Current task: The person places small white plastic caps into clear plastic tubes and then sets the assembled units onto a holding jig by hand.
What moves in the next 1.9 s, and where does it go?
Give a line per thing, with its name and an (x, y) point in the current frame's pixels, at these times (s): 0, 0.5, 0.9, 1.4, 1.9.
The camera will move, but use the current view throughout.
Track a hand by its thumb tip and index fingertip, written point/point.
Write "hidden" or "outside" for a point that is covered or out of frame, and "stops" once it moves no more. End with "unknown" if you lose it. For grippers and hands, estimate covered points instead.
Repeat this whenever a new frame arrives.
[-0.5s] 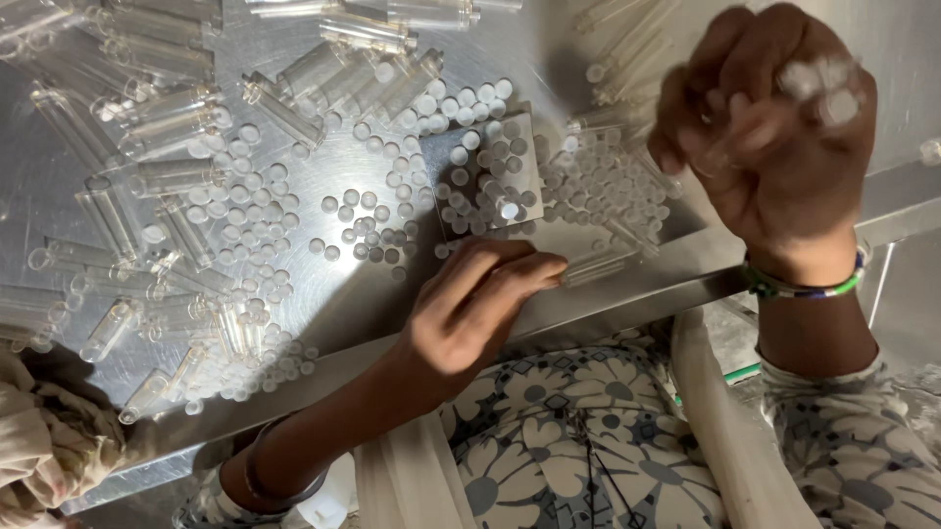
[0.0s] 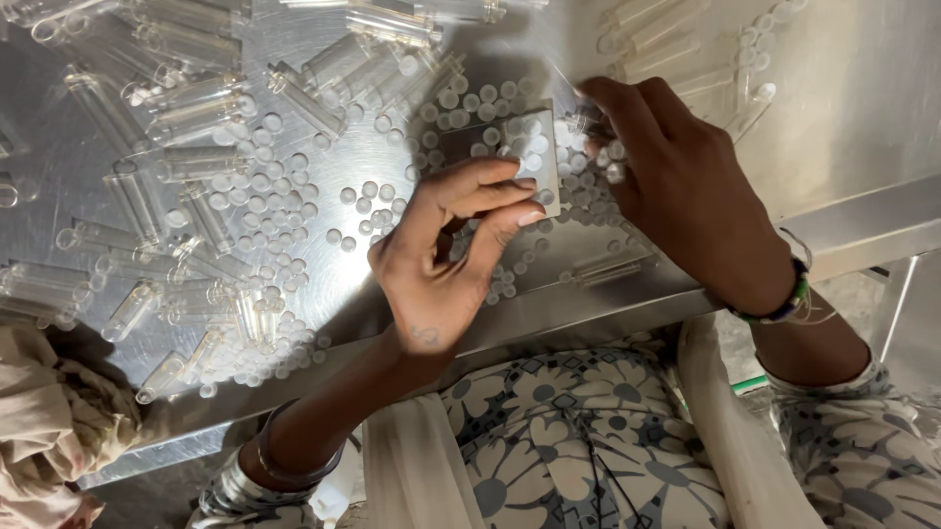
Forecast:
bunch of capped clear tubes: (612, 159) (697, 237) (512, 254) (542, 216) (797, 106)
clear plastic tube: (572, 91) (584, 208) hidden hidden hidden
small white plastic cap: (538, 201) (520, 209) hidden hidden hidden
left hand: (514, 205)/(488, 164) (508, 227)/(463, 186) (448, 215)/(439, 179) (530, 299)/(584, 265) (544, 272)/(595, 234)
right hand: (621, 158)/(591, 97) (587, 226)/(617, 185) (503, 218)/(505, 194) (500, 236)/(516, 188) (728, 127)/(749, 106)

